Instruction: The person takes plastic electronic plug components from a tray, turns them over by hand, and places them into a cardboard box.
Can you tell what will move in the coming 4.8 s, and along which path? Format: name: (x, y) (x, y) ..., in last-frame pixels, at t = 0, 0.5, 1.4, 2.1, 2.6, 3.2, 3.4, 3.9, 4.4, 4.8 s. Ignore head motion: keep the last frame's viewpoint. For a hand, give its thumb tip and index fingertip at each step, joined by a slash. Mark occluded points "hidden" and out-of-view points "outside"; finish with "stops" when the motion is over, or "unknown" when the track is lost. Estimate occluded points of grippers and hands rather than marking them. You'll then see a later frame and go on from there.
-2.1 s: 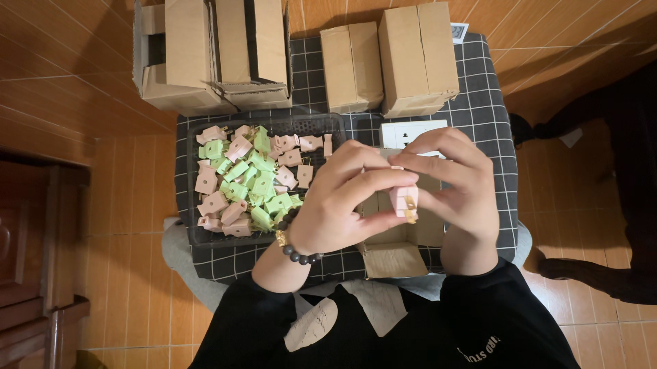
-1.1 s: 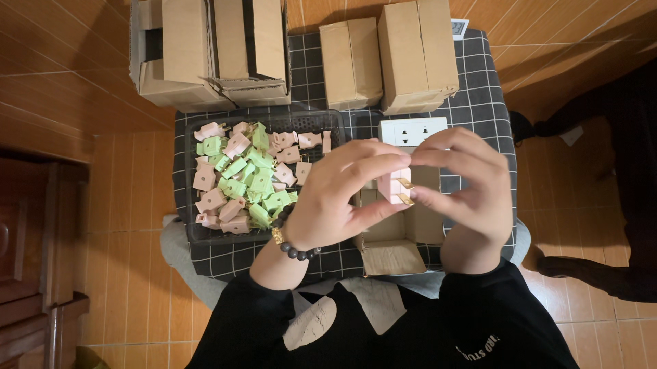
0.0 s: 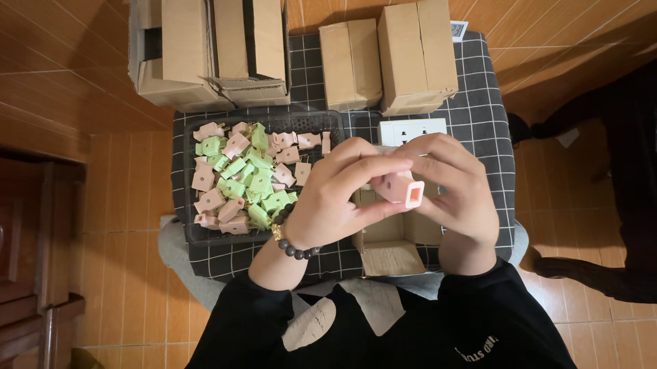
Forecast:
pink plastic plug: (398, 189) (394, 181) (401, 194) (399, 184) (402, 185) (399, 186) (396, 179) (407, 142) (404, 130) (411, 130)
left hand: (406, 206)/(402, 165) (399, 201)/(397, 165) (402, 225)/(389, 175) (400, 200)/(396, 163) (406, 198)/(405, 160) (402, 208)/(399, 159) (395, 201)/(396, 162) (405, 152)/(404, 131) (409, 141)/(404, 134) (414, 126)/(405, 138)
right hand: (398, 194)/(390, 164) (419, 192)/(423, 173) (415, 214)/(420, 184) (408, 182)/(416, 159) (411, 195)/(414, 164) (415, 207)/(421, 167) (429, 198)/(433, 161) (453, 115)/(448, 115) (437, 121)/(431, 118) (438, 119)/(429, 117)

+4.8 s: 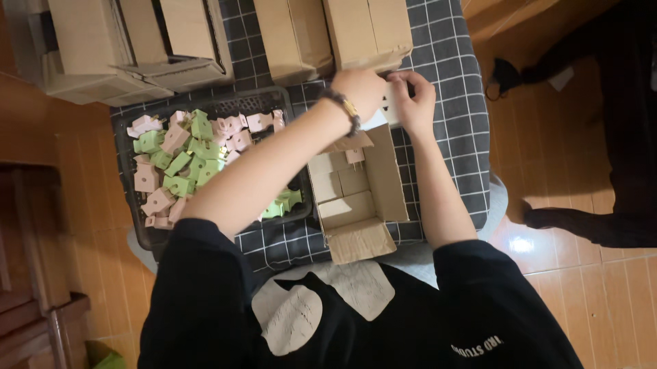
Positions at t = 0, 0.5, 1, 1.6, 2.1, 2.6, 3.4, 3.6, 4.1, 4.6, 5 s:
pink plastic plug: (361, 103) (371, 101) (380, 100) hidden hidden (395, 99) (343, 142) (342, 146) (339, 159) (335, 176) (335, 176)
left hand: (370, 96)/(363, 110) (361, 108)/(360, 94) (369, 105)/(385, 107) (395, 87)/(396, 96) (391, 102)/(390, 95) (397, 113)/(394, 85) (344, 160)/(347, 154) (336, 163)/(341, 156) (332, 165)/(342, 155) (326, 190)/(311, 168) (310, 189)/(303, 157)

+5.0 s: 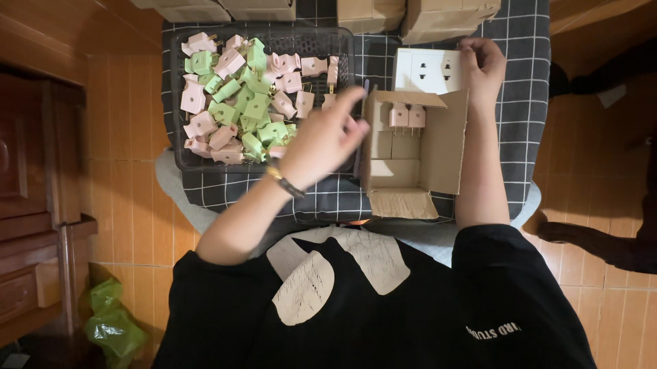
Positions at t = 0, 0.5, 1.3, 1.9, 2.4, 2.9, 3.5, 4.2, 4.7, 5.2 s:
pink plastic plug: hidden hidden (448, 138) (439, 70) (427, 71) (425, 87) (409, 68) (414, 81) (412, 75) (425, 81)
left hand: (364, 129)/(363, 94) (317, 125)/(306, 131) (427, 166)/(448, 113) (415, 82)/(430, 20) (408, 77)/(427, 28) (418, 96)/(431, 42) (418, 79)/(431, 18) (421, 96)/(435, 29) (427, 91)/(434, 26) (427, 90)/(436, 31)
right hand: (466, 53)/(457, 48) (476, 52)/(469, 45) (448, 154)/(472, 115) (442, 87)/(464, 51) (433, 96)/(447, 63) (436, 91)/(451, 47) (434, 90)/(457, 43) (433, 95)/(449, 60) (425, 86)/(434, 46) (444, 90)/(462, 40)

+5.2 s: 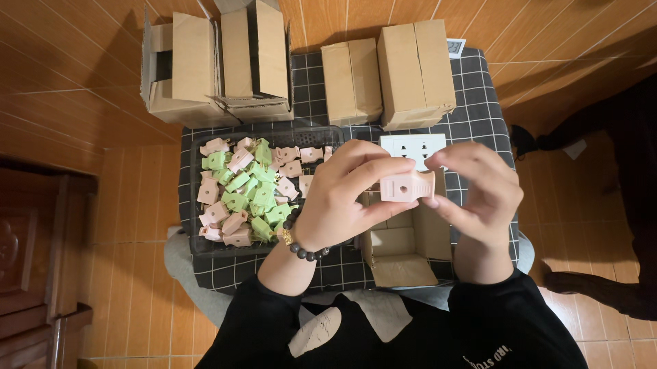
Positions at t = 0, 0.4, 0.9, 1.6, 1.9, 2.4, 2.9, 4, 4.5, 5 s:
pink plastic plug: (407, 187) (402, 196) (408, 193) (398, 193) (399, 196) (404, 200) (399, 182) hidden hidden (422, 142)
left hand: (408, 196)/(407, 163) (410, 223)/(401, 179) (408, 203)/(412, 173) (413, 207)/(413, 164) (419, 227)/(413, 176) (415, 213)/(411, 173) (397, 206)/(397, 167) (410, 143)/(405, 148) (405, 144)/(400, 149) (416, 146)/(426, 148)
right hand: (422, 191)/(428, 156) (408, 209)/(416, 184) (410, 189)/(414, 165) (412, 204)/(417, 171) (415, 212)/(415, 179) (399, 203)/(397, 172) (447, 187)/(452, 161) (434, 139)/(428, 133) stops

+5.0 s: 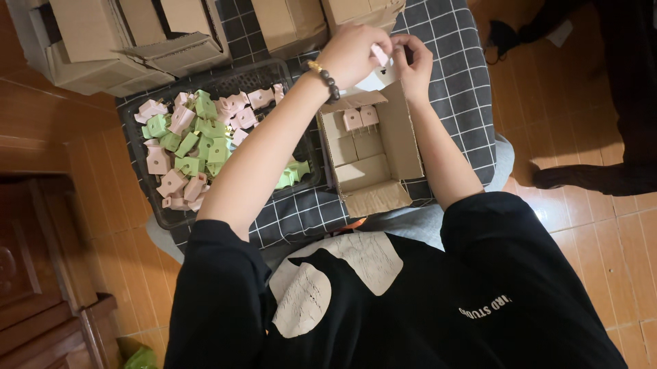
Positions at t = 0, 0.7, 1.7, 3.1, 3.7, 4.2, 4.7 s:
pink plastic plug: (379, 53) hidden (385, 110) hidden hidden (334, 123) (334, 123)
left hand: (373, 60)/(385, 60) (401, 58)/(395, 75) (394, 115)/(380, 106) (336, 123)/(334, 137) (332, 118)/(338, 132) (340, 95)/(326, 102) (283, 143)/(280, 133)

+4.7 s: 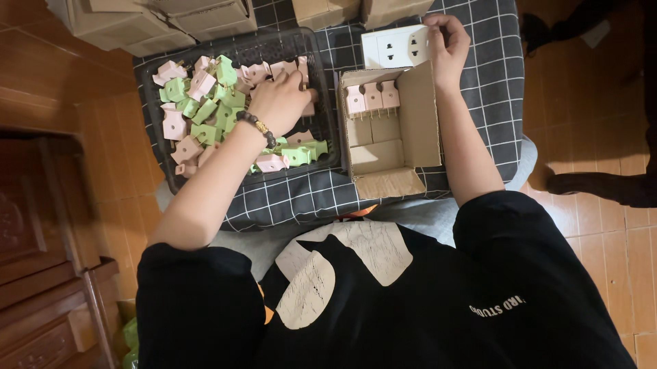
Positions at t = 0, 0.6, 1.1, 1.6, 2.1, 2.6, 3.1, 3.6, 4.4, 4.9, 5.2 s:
pink plastic plug: (309, 101) (301, 60) (391, 91) (399, 81) (401, 72) (391, 76) (384, 83) (386, 68) (386, 70) (387, 72) (386, 65)
left hand: (303, 116)/(300, 106) (304, 94)/(288, 59) (379, 111)/(369, 69) (379, 63)/(388, 25) (376, 97)/(369, 39) (370, 80)/(367, 32) (391, 92)/(385, 34) (390, 80)/(379, 16) (380, 89)/(364, 16) (376, 84)/(370, 23) (372, 86)/(360, 20)
right hand: (432, 31)/(423, 27) (438, 33)/(429, 27) (467, 82)/(479, 2) (400, 101)/(413, 53) (410, 94)/(419, 32) (399, 100)/(415, 33) (384, 93)/(394, 33) (389, 95)/(395, 36) (395, 81)/(409, 43) (400, 84)/(410, 48) (404, 72)/(405, 39)

